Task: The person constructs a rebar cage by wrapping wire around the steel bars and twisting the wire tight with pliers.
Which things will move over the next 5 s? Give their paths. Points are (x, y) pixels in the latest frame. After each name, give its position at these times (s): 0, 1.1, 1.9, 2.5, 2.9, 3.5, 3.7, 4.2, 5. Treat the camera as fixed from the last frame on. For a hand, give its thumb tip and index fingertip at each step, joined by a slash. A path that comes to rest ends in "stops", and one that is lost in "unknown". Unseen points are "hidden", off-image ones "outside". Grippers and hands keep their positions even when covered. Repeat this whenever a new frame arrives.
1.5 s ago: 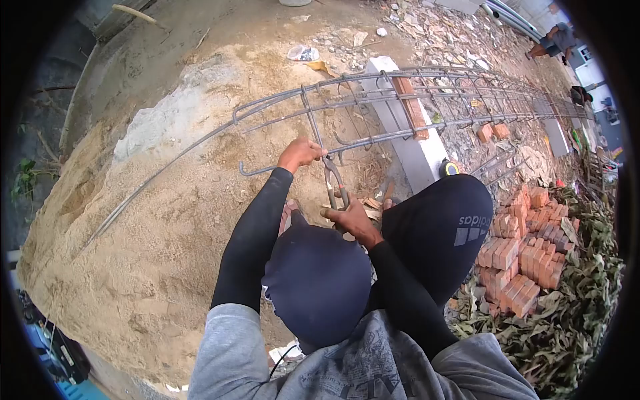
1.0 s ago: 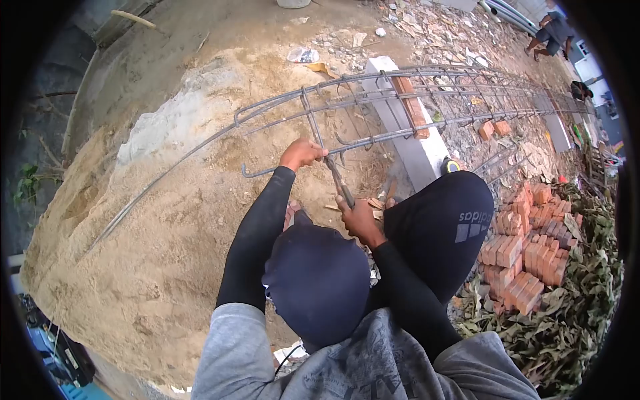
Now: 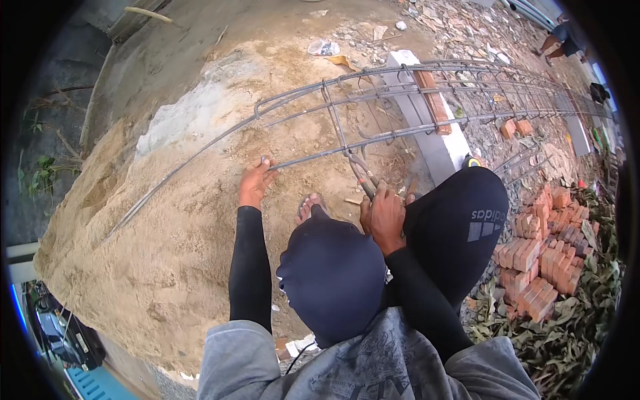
long steel pliers: (363, 177) (365, 176) (367, 177) (361, 180) (363, 196) (278, 175) (198, 186) (258, 145) (427, 83)
left hand: (266, 158)/(269, 157) (264, 161)/(265, 156) (265, 161)/(265, 156) (264, 161)/(266, 155) (260, 163)/(264, 158) (238, 142)/(259, 153) (151, 175)/(172, 182) (209, 93)/(220, 129) (418, 71)/(421, 90)
right hand: (362, 200)/(378, 194) (366, 201)/(381, 198) (367, 199)/(380, 193) (359, 208)/(375, 196) (359, 203)/(360, 206) (304, 212)/(308, 182) (392, 198)/(385, 165) (496, 114)/(486, 112) (503, 215)/(490, 226)

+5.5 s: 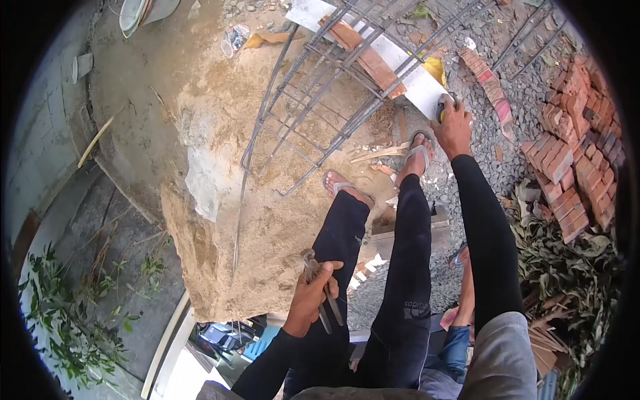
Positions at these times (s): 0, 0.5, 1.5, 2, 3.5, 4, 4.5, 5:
long steel pliers: (322, 290) (356, 286) (410, 271) (343, 312) hidden hidden (162, 399) hidden
yellow and black tape measure: (443, 109) (388, 265) (416, 269) (346, 307) (99, 332) (75, 381) hidden hidden
small wooden stool: (392, 232) (392, 232) (392, 232) (392, 232) (452, 386) (548, 387) hidden hidden
bundle of thin tie wire: hidden hidden (454, 180) (238, 202) hidden hidden hidden hidden
left hand: (327, 262)/(338, 268) (344, 251)/(370, 248) (415, 258)/(421, 248) (322, 297)/(346, 266) (86, 311)/(101, 321) (49, 345)/(60, 356) unknown
right hand: (434, 122)/(447, 96) (377, 284)/(389, 240) (497, 197)/(488, 201) (459, 252)/(454, 238) (433, 346)/(449, 337) (523, 351)/(519, 349) (577, 339)/(567, 336) unknown

